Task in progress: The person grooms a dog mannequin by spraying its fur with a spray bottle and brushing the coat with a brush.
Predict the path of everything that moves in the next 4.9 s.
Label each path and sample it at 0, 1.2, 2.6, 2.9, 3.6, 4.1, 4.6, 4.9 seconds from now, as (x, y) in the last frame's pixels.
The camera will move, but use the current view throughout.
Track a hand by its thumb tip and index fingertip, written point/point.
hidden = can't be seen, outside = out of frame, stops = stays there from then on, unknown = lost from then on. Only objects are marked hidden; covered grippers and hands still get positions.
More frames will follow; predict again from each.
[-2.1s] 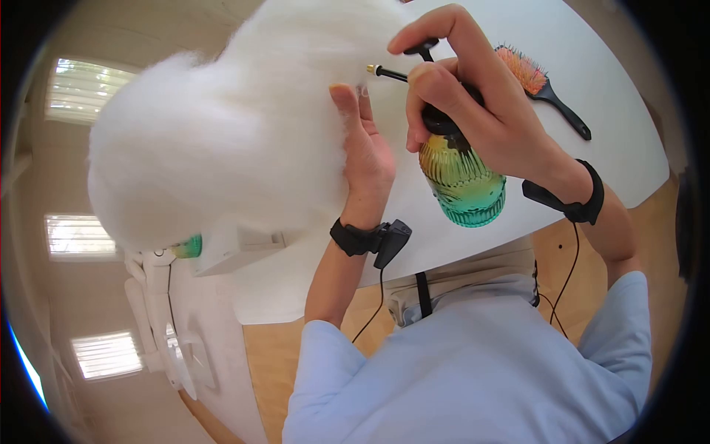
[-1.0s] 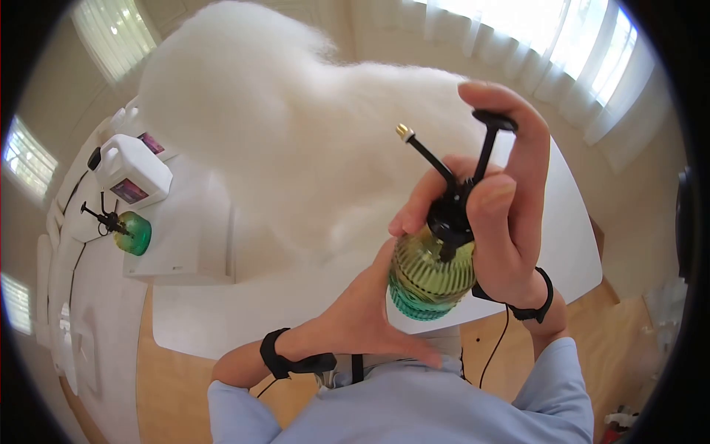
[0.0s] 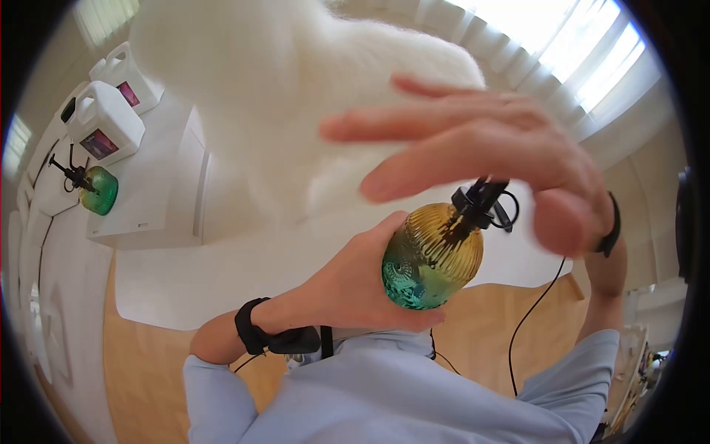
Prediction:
green and amber ribbed glass spray bottle: (435, 253) (394, 315) (408, 272) (393, 272) (334, 232) (314, 315) (302, 311) (334, 298)
left hand: (438, 316)/(434, 229) (388, 344)/(398, 295) (399, 307)/(399, 233) (397, 291)/(393, 219) (376, 259)/(334, 179) (337, 317)/(313, 253) (343, 326)/(329, 293) (368, 314)/(345, 256)
right hand: (591, 294)/(398, 177) (468, 350)/(414, 306) (596, 296)/(430, 206) (536, 344)/(390, 204) (443, 275)/(368, 188) (389, 333)/(339, 283) (329, 342)/(269, 279) (377, 246)/(350, 182)

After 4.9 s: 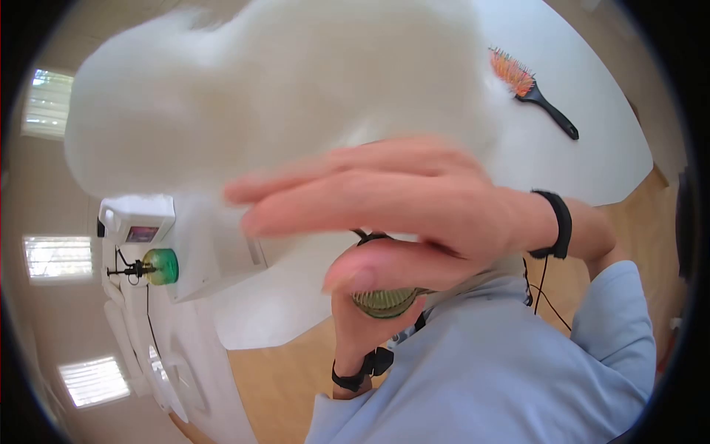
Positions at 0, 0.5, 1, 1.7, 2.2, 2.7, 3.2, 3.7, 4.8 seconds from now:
green and amber ribbed glass spray bottle: (383, 295) (479, 252) (541, 184) (553, 165) (568, 163) (625, 53) (588, 42) (540, 35) (635, 137)
left hand: (425, 300)/(383, 247) (503, 283)/(450, 204) (518, 268)/(485, 166) (296, 119)/(324, 97) (289, 102)/(304, 75) (265, 157)/(307, 128) unknown
right hand: (334, 299)/(277, 236) (472, 240)/(555, 116) (546, 141)/(556, 94) (552, 106)/(544, 91) (570, 102)/(561, 78) unknown

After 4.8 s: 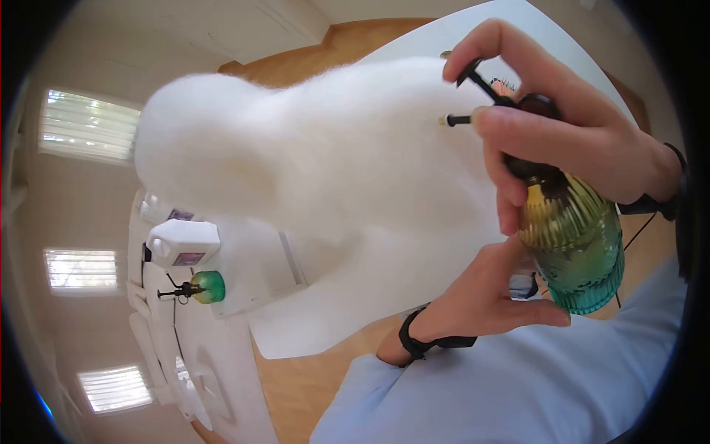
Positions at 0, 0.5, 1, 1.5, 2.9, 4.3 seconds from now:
green and amber ribbed glass spray bottle: (566, 228) (602, 200) (345, 60) (523, 82) (568, 200) (443, 287)
left hand: (552, 319)/(557, 229) (437, 300)/(404, 234) (353, 247)/(351, 229) (403, 231)/(392, 225) (439, 197)/(435, 203) (477, 302)/(434, 246)
right hand: (485, 115)/(448, 78) (544, 54)/(483, 2) outside (459, 5)/(443, 4) (544, 45)/(488, 0) (436, 254)/(457, 210)

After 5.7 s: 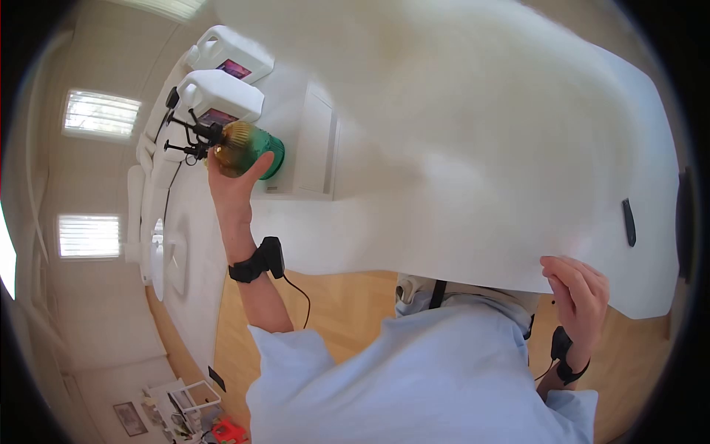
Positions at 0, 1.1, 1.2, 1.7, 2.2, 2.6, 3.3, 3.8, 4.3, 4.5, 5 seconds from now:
black paddle brush with orange pad: (627, 211) (627, 211) (627, 211) (627, 211) (627, 211) (648, 189) hidden (388, 131) (366, 202) (409, 211) (461, 216)
fluffy white dog mannequin: (455, 94) (455, 94) (455, 94) (481, 82) (471, 60) (469, 64) (507, 40) (515, 56) (498, 53) stops
left hand: (269, 156)/(237, 135) (405, 162)/(370, 113) (418, 161)/(394, 118) (440, 153)/(432, 139) (450, 167)/(440, 163) (462, 173)/(457, 167) (498, 175)/(497, 138) (477, 178)/(459, 155) (406, 124)/(414, 117) (406, 128)/(418, 102) (448, 125)/(426, 62)
right hand: (551, 276)/(554, 264) (554, 243)/(581, 202) (559, 238)/(583, 202) (620, 184)/(633, 155) (626, 184)/(637, 141) (647, 176)/(642, 165) unknown

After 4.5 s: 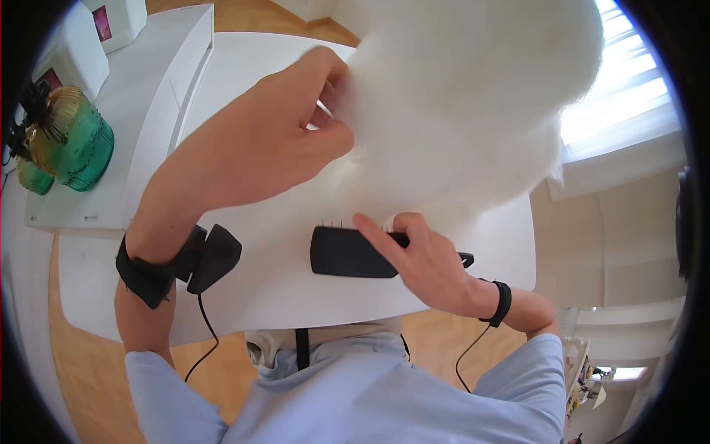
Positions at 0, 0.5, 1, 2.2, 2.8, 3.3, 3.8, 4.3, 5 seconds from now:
black paddle brush with orange pad: (366, 253) (548, 243) (616, 92) (412, 296) (443, 130) (366, 263) (619, 163) (550, 196) (507, 262)
left hand: (327, 137)/(346, 108) (410, 140)/(396, 63) (379, 165)/(342, 62) (427, 68)/outside outside (410, 65)/(379, 19) (394, 192)/(358, 176) (412, 248)/(400, 237) (517, 181)/(580, 166)
right hand: (407, 253)/(362, 220) (528, 322)/(491, 203) (577, 116)/(634, 63) (405, 306)/(388, 251) (453, 166)/(430, 69) (378, 268)/(337, 222) (555, 182)/(615, 112) (507, 197)/(540, 147) (457, 268)/(453, 239)

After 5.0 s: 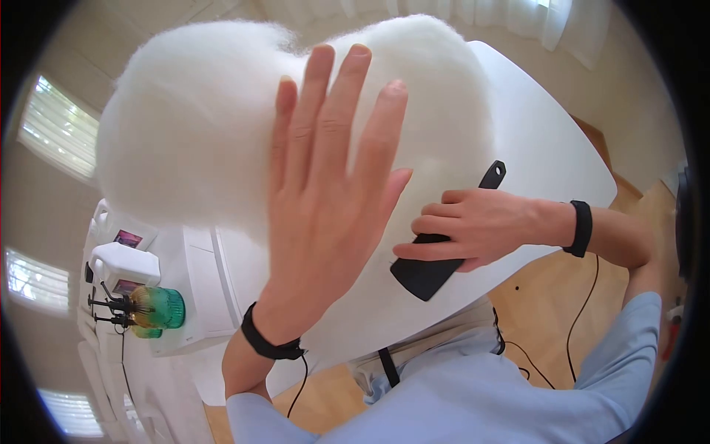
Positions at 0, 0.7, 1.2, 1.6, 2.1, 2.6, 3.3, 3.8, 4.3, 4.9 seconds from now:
black paddle brush with orange pad: (435, 258) (398, 80) (452, 168) (475, 209) (506, 68) (495, 136) (507, 205) (506, 75) (498, 164) (502, 193)
left hand: (382, 171)/(396, 96) (426, 272)/(459, 219) (388, 217)/(384, 188) (448, 181)/(463, 127) (449, 231)/(482, 183) (427, 172)/(456, 130) (458, 190)/(489, 144) (450, 244)/(472, 204) (452, 227)/(424, 171) (460, 216)/(444, 176)
right hand: (459, 257)/(402, 248) (433, 107)/(346, 32) (475, 175)/(419, 143) (489, 219)/(444, 201) (516, 99)/(478, 16) (514, 145)/(468, 101) (521, 216)/(483, 195) (514, 98)/(489, 28) (513, 169)/(477, 146) (505, 183)/(481, 188)

